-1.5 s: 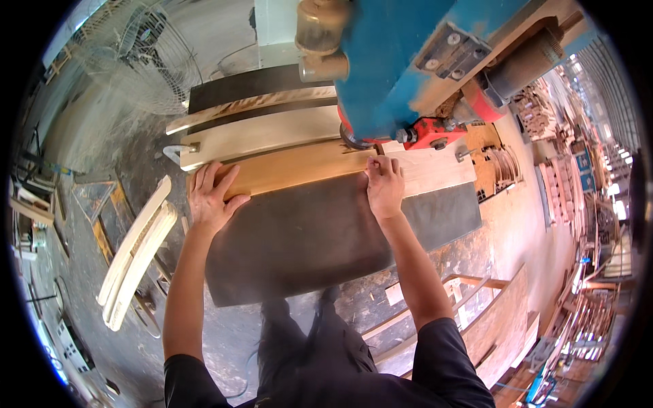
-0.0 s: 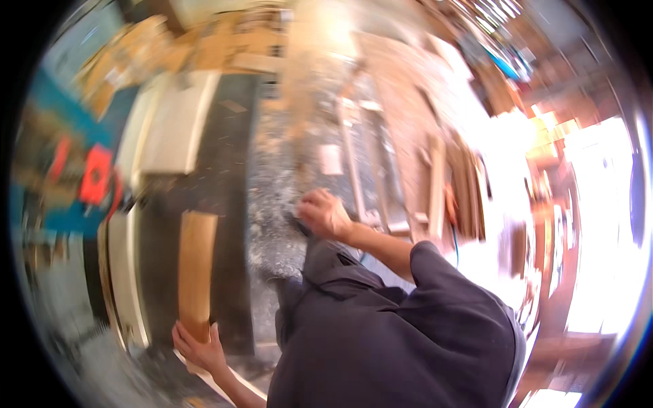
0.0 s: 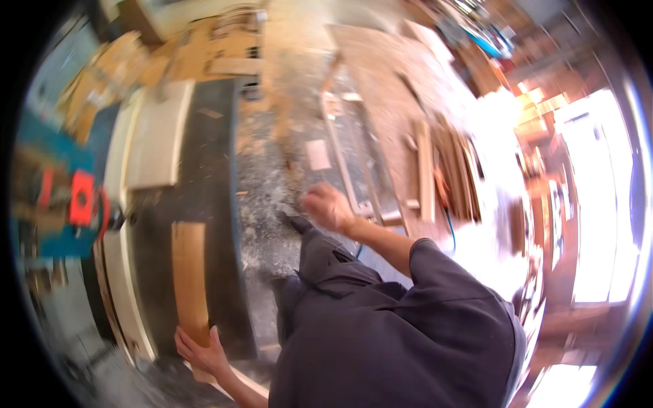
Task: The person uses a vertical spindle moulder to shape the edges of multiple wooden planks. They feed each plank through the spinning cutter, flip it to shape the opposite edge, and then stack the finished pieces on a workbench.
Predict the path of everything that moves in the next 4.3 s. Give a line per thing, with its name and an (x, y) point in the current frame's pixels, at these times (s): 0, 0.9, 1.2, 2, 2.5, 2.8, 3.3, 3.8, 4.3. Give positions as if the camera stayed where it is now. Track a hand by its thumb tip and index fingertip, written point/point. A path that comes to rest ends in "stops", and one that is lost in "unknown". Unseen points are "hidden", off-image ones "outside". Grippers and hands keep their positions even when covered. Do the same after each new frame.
notched tan wooden plank: (191, 291) (205, 303) (206, 305) (195, 292) (180, 288) (167, 272) (166, 272) (158, 274) (151, 274)
orange air blow gun with blue hose: (441, 187) (457, 182) (322, 278) (404, 216) (449, 193) hidden hidden hidden hidden
left hand: (210, 329)/(178, 328) (218, 323)/(188, 319) (221, 321)/(189, 318) (208, 313)/(179, 309) (196, 300)/(169, 296) (181, 284)/(156, 281) (184, 279)/(158, 278) (172, 278)/(148, 277) (163, 277)/(140, 277)
right hand: (312, 208)/(307, 202) (453, 194)/(453, 186) (344, 262)/(329, 235) (410, 225)/(414, 209) (446, 190)/(450, 186) (368, 145)/(366, 136) (180, 189)/(164, 186) (167, 199)/(155, 198) (158, 197)/(145, 197)

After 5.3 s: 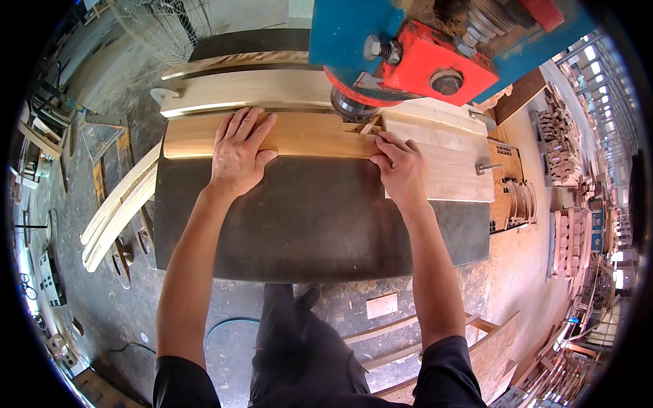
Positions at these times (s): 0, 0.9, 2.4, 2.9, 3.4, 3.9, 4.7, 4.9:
notched tan wooden plank: (273, 136) (276, 132) (290, 186) (280, 170) (278, 195) (271, 196) (277, 192) (282, 190)
orange air blow gun with blue hose: hidden hidden hidden outside outside (257, 290) (295, 397) outside
left hand: (270, 150)/(273, 115) (274, 149)/(276, 112) (268, 204)/(270, 172) (278, 182)/(276, 153) (281, 215)/(279, 171) (284, 217)/(280, 176) (344, 221)/(356, 186) (333, 204)/(357, 177)
right hand: (377, 156)/(379, 139) (377, 154)/(380, 139) (453, 319)/(467, 314) outside outside (267, 317)/(296, 298) (279, 396)/(307, 389) outside

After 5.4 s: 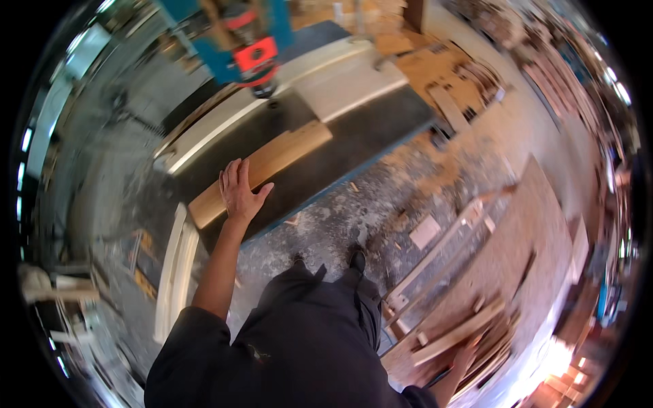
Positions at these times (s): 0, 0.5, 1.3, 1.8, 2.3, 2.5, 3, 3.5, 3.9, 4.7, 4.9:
notched tan wooden plank: (261, 166) (257, 170) (243, 147) (240, 144) (239, 142) stops
left hand: (266, 186)/(244, 163) (240, 201)/(204, 191) (223, 182)/(188, 176) (221, 178)/(187, 171) (220, 175)/(187, 170) (220, 174)/(186, 169) (218, 172)/(185, 166) (217, 168)/(182, 167) (217, 169)/(182, 168) (218, 168)/(186, 164) (219, 173)/(187, 168)
right hand: (464, 343)/(474, 343) (361, 157)/(356, 142) (306, 119)/(301, 108) (305, 118)/(298, 105) (304, 115)/(297, 102) (304, 113)/(296, 100) (302, 111)/(295, 98) (299, 109)/(293, 96) (299, 109)/(293, 97) (299, 110)/(293, 103) (300, 114)/(297, 107)

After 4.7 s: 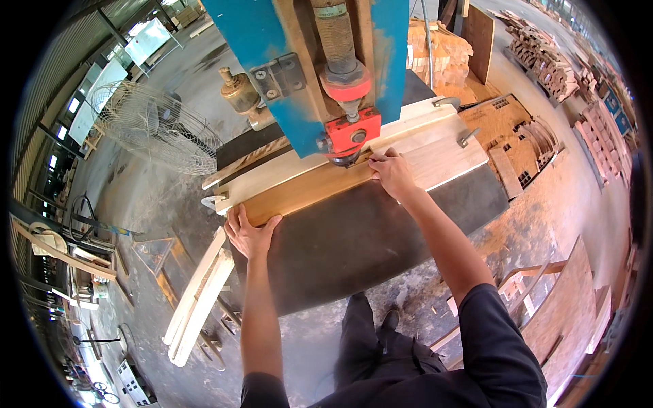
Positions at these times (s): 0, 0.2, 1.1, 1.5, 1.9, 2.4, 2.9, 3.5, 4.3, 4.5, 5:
notched tan wooden plank: (303, 190) (304, 193) (334, 266) (389, 288) (474, 346) (497, 387) (420, 313) (310, 237) (309, 210) (307, 206) (307, 205)
notched tan wooden plank: hidden hidden outside (479, 407) (482, 403) (497, 406) (528, 360) stops
left hand: (277, 218)/(241, 205) (277, 224)/(242, 211) (289, 273)/(289, 246) (361, 306)/(371, 285) (462, 348)/(470, 342) (490, 395)/(499, 369) (385, 340)/(390, 302) (307, 256)/(305, 231) (311, 224)/(310, 202) (308, 221)/(308, 198) (307, 218)/(307, 195)
right hand: (375, 174)/(371, 166) (377, 179)/(374, 171) (392, 289)/(395, 274) (436, 407)/outside outside (439, 407)/outside (457, 358)/(468, 353) (402, 227)/(400, 211) (386, 193)/(382, 178) (384, 191)/(379, 174) (384, 187)/(378, 171)

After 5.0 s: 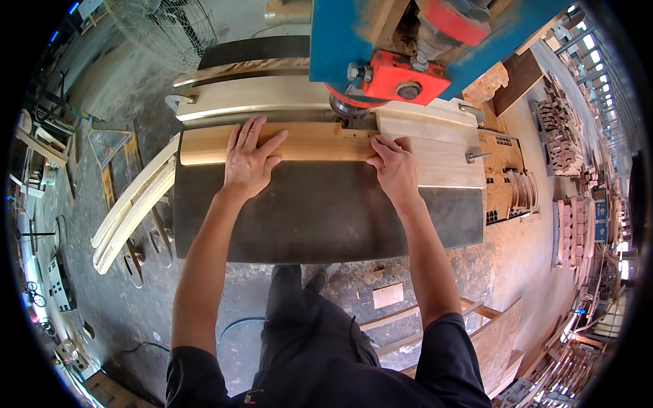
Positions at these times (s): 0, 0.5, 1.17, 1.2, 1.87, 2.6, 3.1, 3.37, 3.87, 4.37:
notched tan wooden plank: (281, 143) (281, 137) (282, 132) (281, 132) (280, 127) (280, 125) (268, 158) (261, 206) (261, 217) (272, 216)
left hand: (274, 157)/(285, 132) (275, 151)/(286, 127) (275, 146)/(286, 122) (276, 146)/(286, 122) (280, 141)/(287, 118) (283, 140)/(289, 118) (275, 177)/(272, 148) (264, 224)/(263, 186) (297, 225)/(329, 213) (280, 209)/(313, 200)
right hand: (371, 160)/(374, 140) (371, 154)/(373, 134) (371, 148)/(373, 128) (371, 148)/(373, 128) (372, 144)/(374, 124) (371, 141)/(373, 124) (359, 177)/(361, 162) (354, 222)/(357, 208) (359, 239)/(363, 227) (342, 338)/(357, 334)

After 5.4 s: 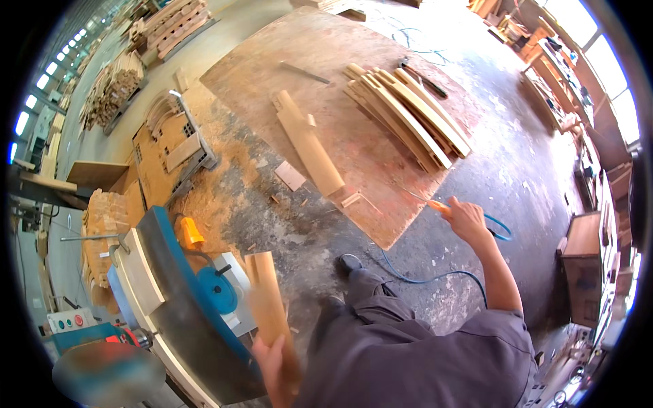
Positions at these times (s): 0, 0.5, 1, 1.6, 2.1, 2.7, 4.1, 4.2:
notched tan wooden plank: (271, 316) (292, 318) (303, 349) outside (423, 393) (353, 377) (289, 315) (279, 294)
orange air blow gun with blue hose: (444, 210) (515, 309) (498, 322) (386, 393) (468, 292) (463, 352) (426, 293) (445, 281)
left hand: (282, 336)/(271, 326) (294, 329)/(285, 317) (307, 358)/(292, 348) outside (434, 392)/(431, 396) (357, 371)/(351, 373) (297, 319)/(282, 314) (287, 299)/(273, 294)
right hand: (442, 214)/(451, 205) (514, 303)/(523, 288) (497, 314)/(494, 305) (410, 346)/(401, 343) (490, 269)/(482, 268) (476, 311)/(471, 309) (426, 271)/(427, 257) (441, 269)/(444, 257)

